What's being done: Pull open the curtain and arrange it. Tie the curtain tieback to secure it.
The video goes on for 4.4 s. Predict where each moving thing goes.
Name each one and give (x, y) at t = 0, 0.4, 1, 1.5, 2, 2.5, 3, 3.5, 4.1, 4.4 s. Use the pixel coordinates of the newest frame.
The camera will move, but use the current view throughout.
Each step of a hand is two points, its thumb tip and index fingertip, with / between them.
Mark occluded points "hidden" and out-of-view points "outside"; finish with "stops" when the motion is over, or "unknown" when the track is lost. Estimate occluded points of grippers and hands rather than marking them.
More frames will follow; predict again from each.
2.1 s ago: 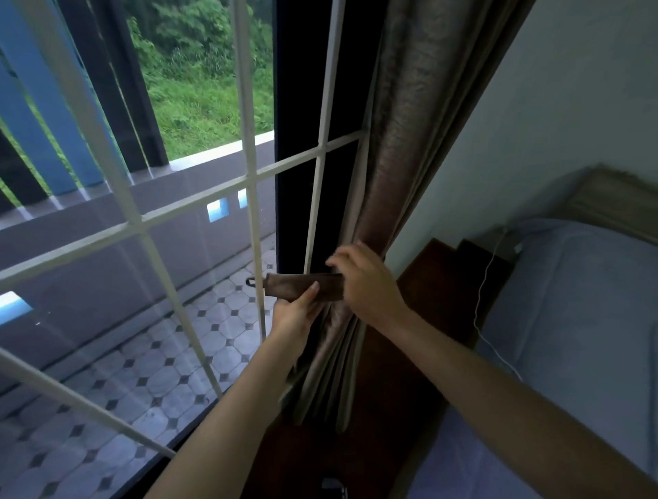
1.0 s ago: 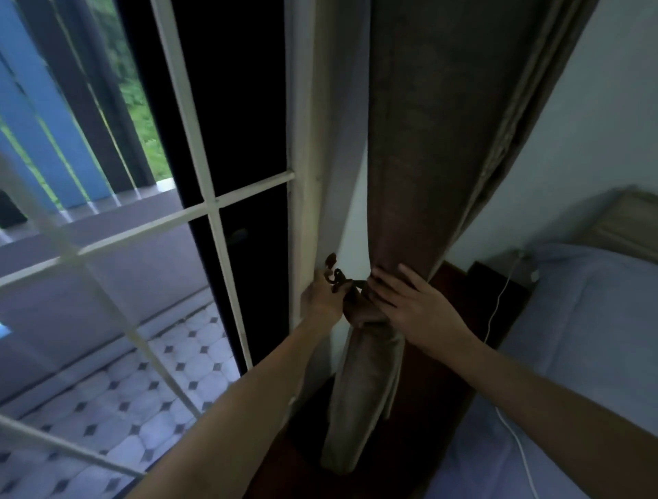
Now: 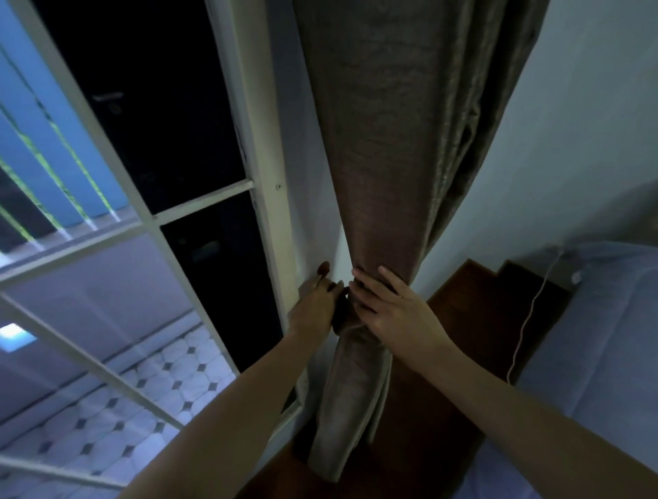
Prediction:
brown pleated curtain: (391, 196) (389, 187) (335, 208) (305, 243) (321, 246) (321, 241) (299, 263) (121, 482) hidden hidden
brown fabric tieback: (344, 314) (347, 327) (329, 385) (329, 385) (320, 354) (327, 334) (327, 334) (327, 334) hidden hidden
left hand: (359, 308)/(348, 286) (337, 315)/(349, 289) (313, 356)/(308, 361) (306, 361)/(297, 363) (292, 327)/(303, 331) (322, 306)/(299, 312) (288, 313)/(283, 318) outside unknown
right hand: (377, 318)/(361, 304) (372, 325)/(361, 309) (388, 379)/(382, 347) (331, 380)/(333, 390) (342, 328)/(335, 341) (358, 273)/(345, 265) (342, 288)/(340, 303) outside unknown

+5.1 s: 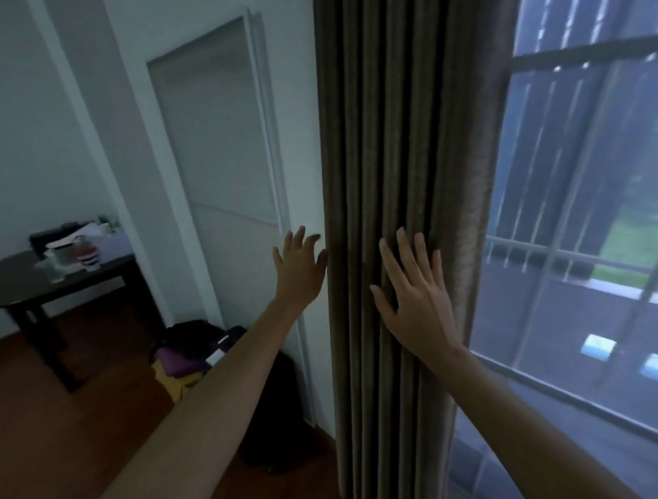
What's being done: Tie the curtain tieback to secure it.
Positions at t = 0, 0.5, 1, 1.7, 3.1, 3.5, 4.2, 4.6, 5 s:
brown pleated curtain: (401, 206) (360, 211) (353, 227) (371, 250) (360, 254) (365, 257) (374, 272) (381, 273) (370, 267)
left hand: (324, 248)/(316, 233) (299, 211)/(290, 220) (286, 253)/(279, 261) (299, 277)/(305, 270) (301, 282)/(305, 283) (297, 280)/(302, 286) (307, 287)/(318, 289) (316, 304)/(318, 306) (311, 294)/(318, 292)
right hand: (376, 286)/(389, 241) (339, 257)/(352, 237) (326, 239)/(337, 202) (324, 335)/(320, 294) (350, 260)/(360, 226) (335, 313)/(338, 278) (321, 362)/(319, 316) (318, 367)/(319, 321) (352, 307)/(362, 278)

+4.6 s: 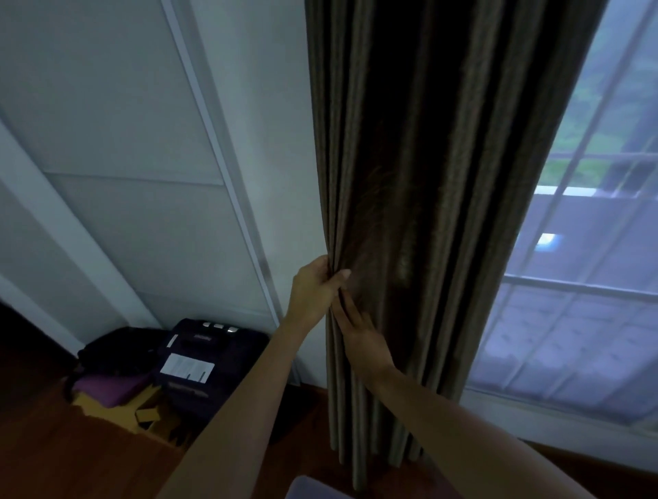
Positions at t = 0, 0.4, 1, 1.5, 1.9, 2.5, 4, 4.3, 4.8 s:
brown pleated curtain: (422, 216) (416, 212) (407, 205) (408, 212) (416, 216) (418, 219) (428, 209) (436, 212) (434, 214)
left hand: (341, 273)/(344, 275) (325, 263)/(333, 258) (314, 257)/(319, 252) (327, 269)/(334, 266) (330, 273)/(340, 270) (342, 266)/(335, 280) (353, 274)/(347, 290) (351, 279)/(356, 287) (358, 279)/(355, 287)
right hand: (350, 340)/(340, 291) (397, 264)/(411, 227) (391, 280)/(394, 234) (361, 326)/(348, 279) (363, 333)/(345, 292) (366, 321)/(358, 304) (375, 352)/(366, 301) (372, 359)/(363, 305) (376, 362)/(375, 314)

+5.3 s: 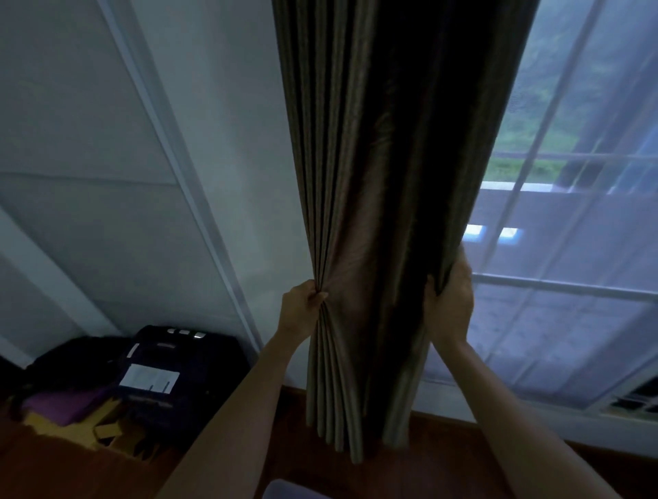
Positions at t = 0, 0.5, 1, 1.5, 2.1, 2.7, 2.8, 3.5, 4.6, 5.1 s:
brown pleated curtain: (391, 216) (355, 217) (351, 213) (353, 221) (382, 216) (357, 214) (355, 216) (359, 218) (363, 205) (371, 205)
brown fabric tieback: hidden hidden hidden hidden (323, 275) (323, 275) (323, 275) (322, 287) (340, 346) (353, 341)
left hand: (320, 292)/(319, 301) (320, 295)/(324, 300) (325, 304)/(330, 295) (333, 296)/(327, 291) (365, 317)/(363, 301) (336, 304)/(344, 291) (335, 300)/(347, 295) (331, 283)/(318, 276) (339, 318)/(344, 316) (357, 310)/(338, 274)
right hand: (435, 277)/(460, 241) (345, 337)/(349, 293) (337, 347)/(335, 301) (363, 335)/(356, 312) (367, 306)/(378, 287) (354, 307)/(360, 291) (351, 308)/(364, 274) (351, 277)/(356, 274) (355, 296)/(358, 296) (359, 303)/(364, 308)

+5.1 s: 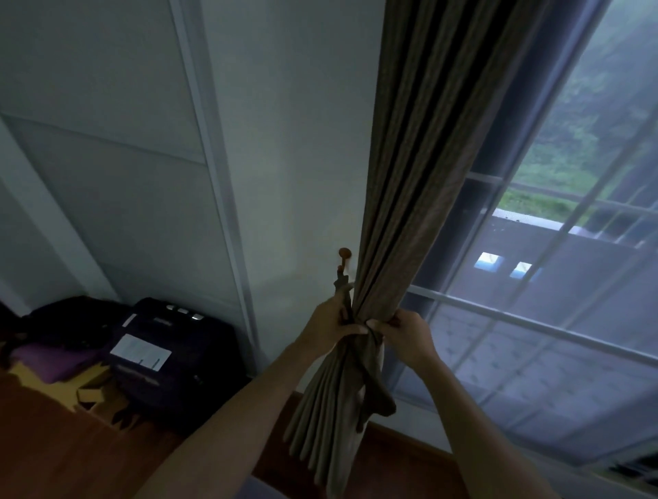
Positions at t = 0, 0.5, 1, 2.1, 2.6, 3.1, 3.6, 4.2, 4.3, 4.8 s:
brown pleated curtain: (403, 221) (398, 234) (388, 232) (383, 217) (379, 221) (389, 239) (395, 224) (395, 218) (393, 217) (412, 225)
brown fabric tieback: (365, 365) (379, 359) (395, 360) (397, 330) (376, 329) (365, 331) (344, 321) (340, 323) (333, 323) (350, 338)
left hand: (369, 328)/(354, 286) (383, 331)/(375, 310) (383, 329)/(376, 306) (377, 327)/(373, 298) (359, 327)/(362, 314) (355, 311)/(363, 309) (329, 311)/(330, 303) (322, 322)/(321, 311) (322, 338)/(319, 324) (327, 344)/(330, 356)
right hand: (373, 321)/(376, 327) (394, 337)/(396, 326) (383, 349)/(373, 352) (409, 335)/(416, 330) (377, 327)/(366, 310) (360, 333)/(358, 314) (346, 333)/(359, 314) (349, 334)/(364, 317) (360, 338)/(373, 332) (355, 341)/(355, 343)

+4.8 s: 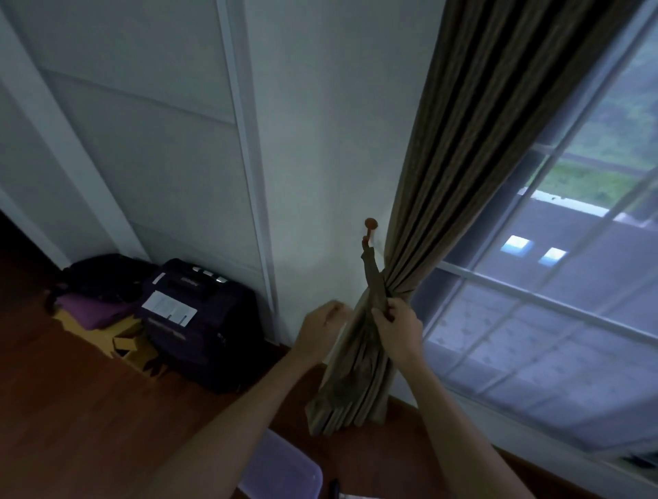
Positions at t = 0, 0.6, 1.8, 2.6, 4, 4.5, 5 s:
brown pleated curtain: (447, 196) (420, 200) (393, 162) (320, 117) (401, 211) stops
brown fabric tieback: (376, 303) (380, 322) (438, 316) (342, 269) (378, 291) stops
left hand: (349, 310)/(352, 323) (363, 289)/(367, 301) (417, 290)/(397, 277) (342, 262)/(335, 245) (373, 312)/(362, 295) (355, 285)/(362, 285) (363, 277)/(358, 268)
right hand: (377, 310)/(377, 312) (381, 336)/(385, 346) (494, 319)/(488, 313) (367, 244)/(364, 240) (401, 319)/(394, 326) (390, 325)/(390, 338) (397, 313)/(395, 307)

